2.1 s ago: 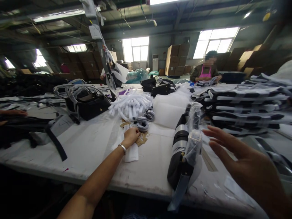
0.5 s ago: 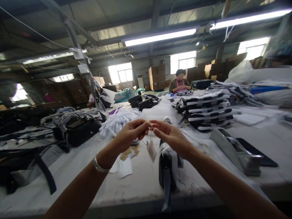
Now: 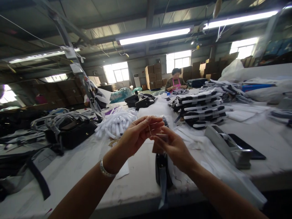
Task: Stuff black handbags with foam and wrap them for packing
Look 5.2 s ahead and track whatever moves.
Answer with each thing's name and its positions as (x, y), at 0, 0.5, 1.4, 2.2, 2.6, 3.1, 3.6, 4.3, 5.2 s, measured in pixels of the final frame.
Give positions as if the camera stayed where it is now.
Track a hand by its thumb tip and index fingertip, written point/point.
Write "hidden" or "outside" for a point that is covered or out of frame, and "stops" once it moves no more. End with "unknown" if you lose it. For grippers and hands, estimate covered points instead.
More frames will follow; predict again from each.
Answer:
black handbag wrapped in foam: (163, 165) (167, 158) (164, 155) (160, 158) (160, 158) (160, 158) (160, 158) (165, 151) (167, 158)
brown hang tag with string: (158, 145) (181, 147) hidden hidden (172, 145) (165, 138) (166, 140) (168, 166) (171, 168)
left hand: (152, 119)/(158, 119) (167, 147)/(162, 153) (170, 137)/(167, 138) (147, 138)/(147, 137) (155, 143)/(156, 131) (166, 148)/(163, 127) (164, 151)/(171, 137) (163, 180)/(171, 179) (161, 163)/(165, 156)
right hand: (155, 137)/(152, 130) (177, 151)/(179, 160) (168, 135)/(164, 138) (167, 154)/(163, 147) (174, 145)/(172, 143) (166, 145)/(164, 122) (169, 144)/(166, 125) (165, 145)/(155, 140) (161, 143)/(150, 136)

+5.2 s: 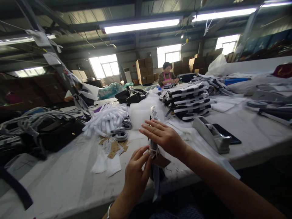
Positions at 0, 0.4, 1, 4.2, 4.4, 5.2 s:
black handbag wrapped in foam: (156, 152) (151, 150) (144, 151) hidden (185, 85) (185, 85)
brown hang tag with string: (161, 161) (154, 156) (123, 150) hidden hidden hidden
black handbag with gold clasp: (57, 137) (57, 137) (57, 137) (87, 119) (128, 148) (146, 154)
left hand: (151, 157)/(155, 150) (158, 157)/(144, 142) (129, 149)/(129, 143) (73, 118)/(74, 122) (116, 131)/(117, 133) (139, 177)/(144, 149)
right hand: (150, 137)/(139, 131) (149, 133)/(135, 129) (161, 152)/(155, 142) (136, 133)/(139, 119) unknown

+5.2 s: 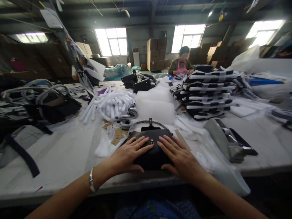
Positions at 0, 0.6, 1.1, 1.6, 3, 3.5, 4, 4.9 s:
black handbag with gold clasp: (152, 149) (152, 150) (150, 150) (150, 150) (152, 148) (144, 150) (150, 151) (151, 148)
thin white foam sheet: hidden hidden hidden hidden (152, 105) (154, 139) (149, 146) (150, 144)
left hand: (143, 172)/(153, 146) (144, 176)/(153, 163) (146, 175)/(153, 162) (145, 173)/(154, 162) (149, 163)/(157, 159) (151, 172)/(158, 159) (151, 174)/(155, 162) (151, 160)/(154, 147)
right hand: (164, 163)/(159, 144) (165, 168)/(158, 156) (149, 150)/(154, 155) (160, 169)/(155, 151) (159, 104)/(161, 103) (159, 149)/(149, 146) (162, 162)/(149, 152) (160, 164)/(152, 149)

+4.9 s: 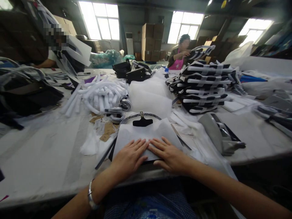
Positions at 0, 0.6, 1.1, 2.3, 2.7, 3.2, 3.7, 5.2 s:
black handbag with gold clasp: (145, 145) (144, 145) (144, 144) (145, 145) (145, 144) (146, 144) (146, 135) (146, 138)
left hand: (146, 158)/(149, 143) (145, 161)/(147, 149) (145, 161)/(147, 149) (145, 161)/(149, 149) (144, 163)/(148, 149) (140, 157)/(144, 143) (137, 136)/(137, 134) (138, 133)/(139, 129)
right hand: (155, 162)/(146, 146) (156, 151)/(147, 146) (156, 151)/(146, 146) (157, 154)/(146, 145) (157, 153)/(145, 144) (158, 154)/(149, 141) (158, 134)/(154, 132) (154, 132)/(150, 128)

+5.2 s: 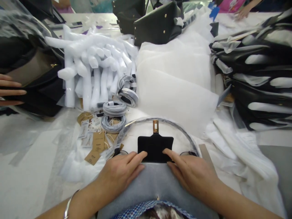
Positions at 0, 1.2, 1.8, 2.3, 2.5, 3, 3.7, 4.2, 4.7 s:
black handbag with gold clasp: (156, 182) (155, 194) (155, 195) (155, 203) (156, 206) (155, 207) (151, 192) (156, 199) (152, 197)
thin white foam sheet: (156, 184) (153, 198) (166, 206) outside outside (153, 218) (147, 195) (148, 202) (145, 200)
left hand: (142, 165)/(145, 154) outside/(158, 191) outside/(158, 194) outside/(156, 195) outside/(146, 201) outside outside outside outside
right hand: (171, 163)/(164, 151) (168, 205)/(163, 176) (151, 149)/(148, 141) (170, 203)/(150, 201) (169, 201)/(151, 196) (166, 206)/(151, 197) (166, 192)/(163, 169) (170, 203)/(153, 199) (164, 203)/(155, 200)

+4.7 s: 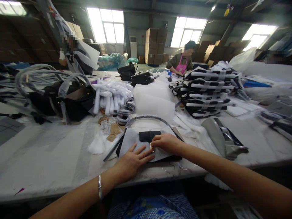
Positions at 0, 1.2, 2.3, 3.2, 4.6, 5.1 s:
black handbag with gold clasp: (150, 145) (149, 144) (155, 144) (152, 144) (149, 144) (144, 143)
thin white foam sheet: (146, 147) (146, 145) (151, 149) (149, 147) (142, 144) (133, 142)
folded white foam pad: hidden hidden outside (219, 159) (149, 149) (148, 149)
left hand: (142, 162)/(155, 157) (154, 161)/(157, 153) (152, 164)/(161, 154) (148, 161)/(159, 154) (156, 161)/(158, 148) (159, 159)/(158, 148)
right hand: (156, 146)/(151, 148) (158, 152)/(154, 141) outside (211, 183)/(216, 162) (159, 147)/(155, 148) (105, 101)/(107, 90)

